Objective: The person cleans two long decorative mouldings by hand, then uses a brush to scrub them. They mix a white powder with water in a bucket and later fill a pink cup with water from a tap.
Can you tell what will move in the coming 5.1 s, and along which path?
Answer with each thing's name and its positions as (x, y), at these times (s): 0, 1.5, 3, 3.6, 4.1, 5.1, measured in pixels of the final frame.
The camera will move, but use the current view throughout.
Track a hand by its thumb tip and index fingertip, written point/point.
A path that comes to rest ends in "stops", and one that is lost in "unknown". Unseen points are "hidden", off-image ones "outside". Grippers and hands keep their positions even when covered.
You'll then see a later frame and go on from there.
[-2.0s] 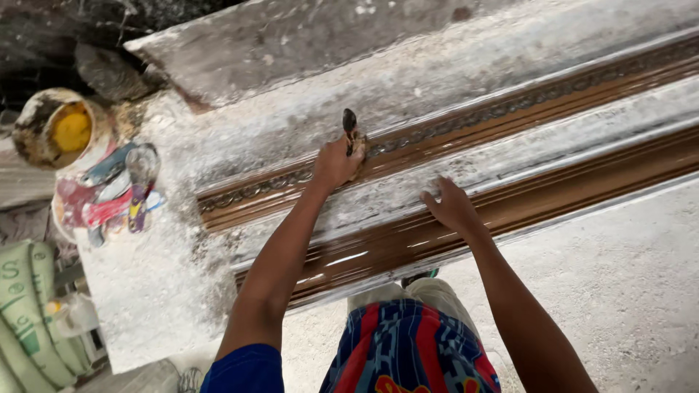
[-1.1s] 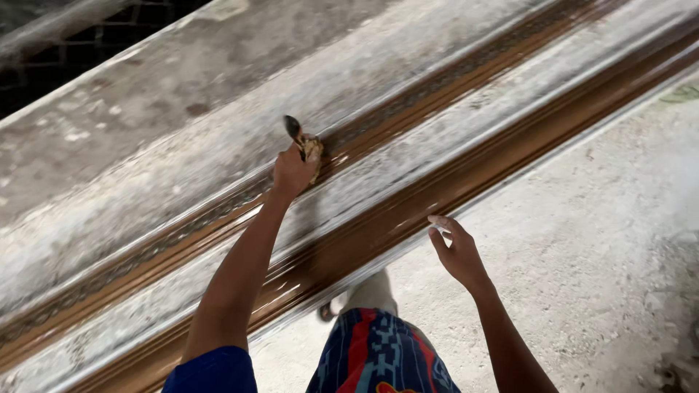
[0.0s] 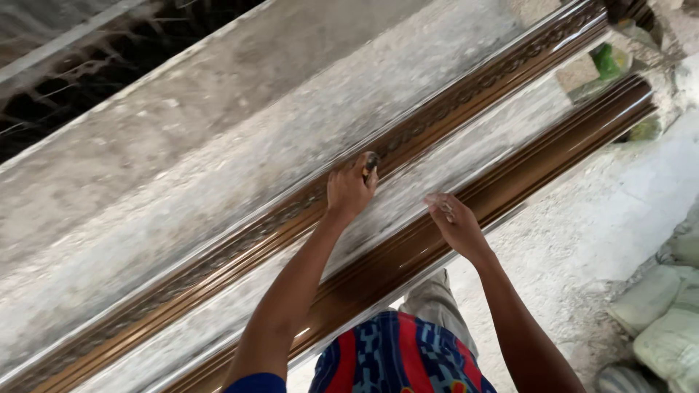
wide paintbrush with black and orange handle: (370, 166) (607, 0) (16, 344) outside outside outside
left hand: (372, 169)/(368, 154) outside/(602, 11) (43, 346)/(8, 345) outside outside outside
right hand: (432, 207)/(427, 198) (525, 112)/(528, 110) (176, 312)/(179, 299) (45, 356)/(50, 346) outside outside

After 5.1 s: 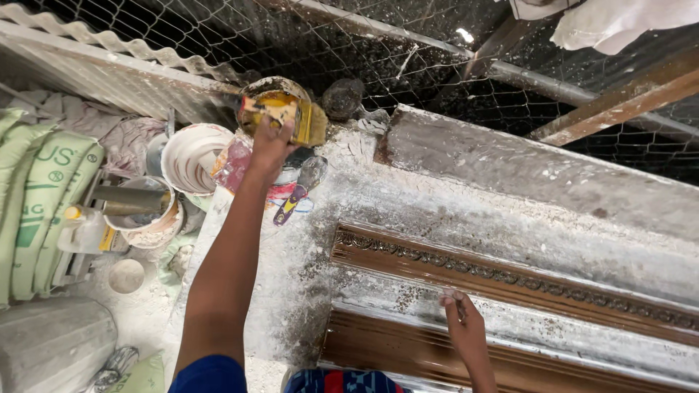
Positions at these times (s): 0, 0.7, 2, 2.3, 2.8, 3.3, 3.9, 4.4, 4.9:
wide paintbrush with black and orange handle: (287, 114) (291, 104) (305, 102) stops
plaster-coated orange bucket: (198, 159) (198, 159) (198, 159) (205, 160) (138, 183) (237, 271) (212, 283) stops
small black plaster-crusted scoop: hidden hidden (190, 163) (188, 159) (105, 185) (213, 273) (152, 294) (204, 272) (209, 255)
left hand: (291, 118)/(282, 110) (287, 102)/(279, 97) (183, 213)/(174, 212) (208, 181)/(201, 185) (136, 237)/(135, 234) (213, 332)/(213, 325) (194, 293)/(154, 256) (190, 264)/(199, 253) (200, 244)/(202, 233)
right hand: (449, 301)/(446, 294) (442, 299)/(440, 293) (233, 245)/(228, 233) (232, 256)/(232, 239) (244, 229)/(241, 226) (231, 284)/(252, 243) (219, 289)/(213, 270) (240, 246)/(252, 230) (247, 226)/(228, 233)

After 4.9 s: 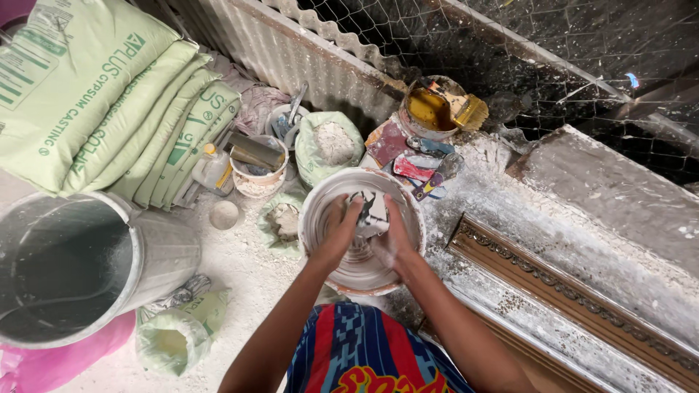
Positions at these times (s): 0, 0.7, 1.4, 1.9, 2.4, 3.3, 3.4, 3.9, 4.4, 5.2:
plaster-coated orange bucket: (362, 234) (358, 231) (416, 229) (459, 260) (446, 277) (425, 268) (420, 256) (366, 240) (354, 223) (349, 226)
small black plaster-crusted scoop: (368, 212) (292, 172) (289, 205) (282, 196) (282, 183) (423, 153) stops
left hand: (359, 201)/(346, 194) (268, 164)/(266, 157) (302, 203)/(289, 191) (310, 211)/(295, 210) (311, 199)/(289, 188) (401, 138)/(395, 140) (383, 163)/(390, 172) (314, 219)/(339, 219) (277, 176)/(305, 168) (286, 173)/(294, 174)
right hand: (389, 199)/(368, 201) (381, 224)/(382, 222) (456, 267)/(469, 256) (488, 310)/(497, 293) (474, 331)/(484, 317) (469, 309)/(473, 295) (471, 292)/(465, 282) (433, 243)/(402, 225) (431, 210)/(420, 190) (393, 196)/(391, 176)

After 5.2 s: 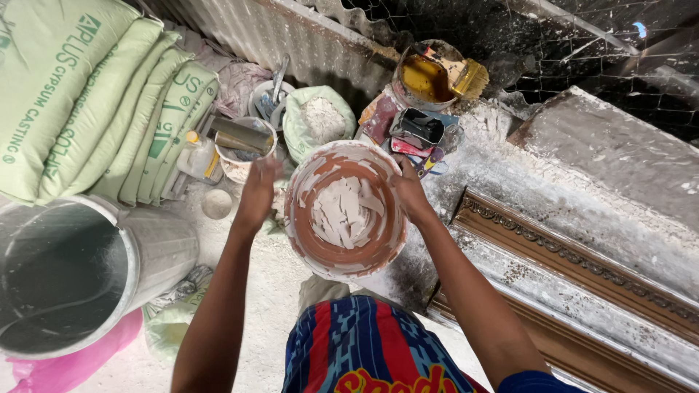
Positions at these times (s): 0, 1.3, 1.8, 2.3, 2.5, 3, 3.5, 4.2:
plaster-coated orange bucket: (346, 211) (349, 212) (332, 222) (332, 219) (327, 216) (328, 218) (335, 206) (340, 189)
putty knife with purple and yellow handle: (439, 153) (363, 192) (327, 197) (330, 203) (361, 208) (344, 211) (363, 228) (368, 230)
left hand: (274, 162)/(283, 161) (376, 211)/(366, 186) (337, 223)/(324, 189) (342, 219)/(340, 198) (353, 222)/(356, 197) (342, 218)/(346, 190) (366, 237)/(378, 219) (360, 237)/(362, 203)
right hand: (389, 176)/(385, 154) (385, 270)/(376, 261) (372, 177)/(373, 166) (376, 165)/(367, 159) (374, 164)/(369, 159) (369, 152)/(354, 152) (362, 142)/(348, 142) (362, 140)/(354, 132)

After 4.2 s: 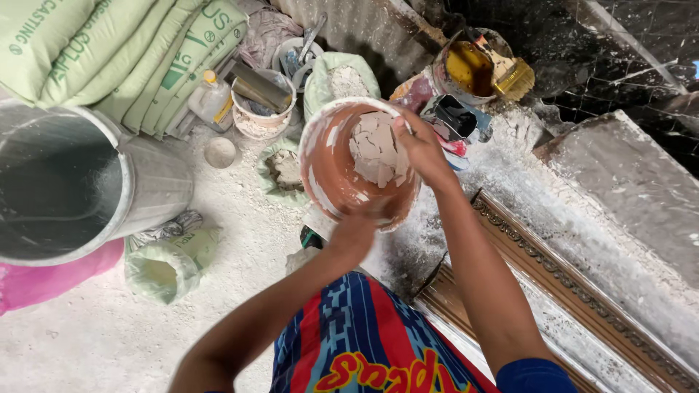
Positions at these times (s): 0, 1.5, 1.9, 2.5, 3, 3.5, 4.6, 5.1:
plaster-coated orange bucket: (359, 165) (353, 162) (344, 163) (349, 162) stops
putty knife with purple and yellow handle: (374, 213) hidden (319, 135) (338, 143) (353, 150) hidden (366, 158) hidden
left hand: (366, 218)/(376, 185) (294, 139)/(293, 126) (309, 143)/(309, 133) (363, 166)/(363, 159) (355, 176)/(354, 178) (352, 166)/(350, 165) (354, 158)/(353, 163) (373, 182)/(371, 182)
right hand: (395, 119)/(386, 109) (371, 125)/(351, 105) (356, 122)/(338, 105) (365, 123)/(358, 110) (369, 117)/(361, 101) (366, 121)/(360, 107) (364, 124)/(357, 104) (369, 132)/(361, 110)

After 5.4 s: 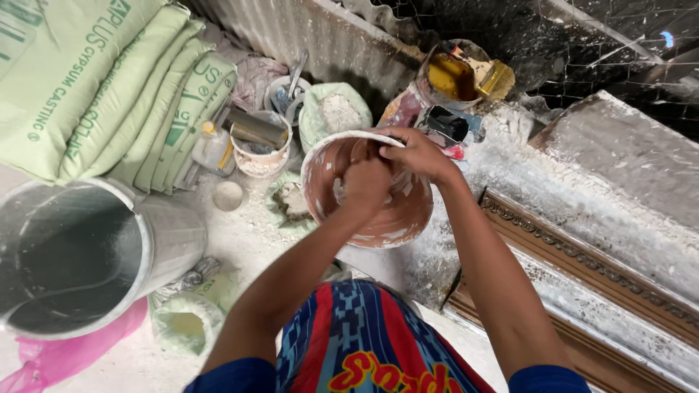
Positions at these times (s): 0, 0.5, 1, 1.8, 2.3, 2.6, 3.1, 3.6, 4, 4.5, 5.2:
putty knife with purple and yellow handle: hidden hidden hidden (391, 183) (414, 207) (427, 220) (405, 200) (395, 202) (387, 204) (376, 206) (304, 173)
left hand: (384, 184)/(382, 191) (382, 183)/(382, 176) (396, 188)/(397, 187) (401, 159)/(396, 157) (391, 185)/(384, 186) (417, 191)/(414, 200) (414, 178)/(415, 187) (404, 191)/(393, 189) (370, 182)/(357, 181) (380, 224)/(370, 215) (290, 186)/(303, 168)
right hand: (380, 154)/(366, 134) (386, 158)/(380, 141) (380, 153)/(375, 142) (380, 149)/(369, 136) (383, 161)/(376, 149) (397, 152)/(388, 138) (413, 146)/(408, 133) (378, 143)/(370, 130) (351, 142)/(346, 132) (353, 142)/(350, 130) (359, 134)/(352, 125)

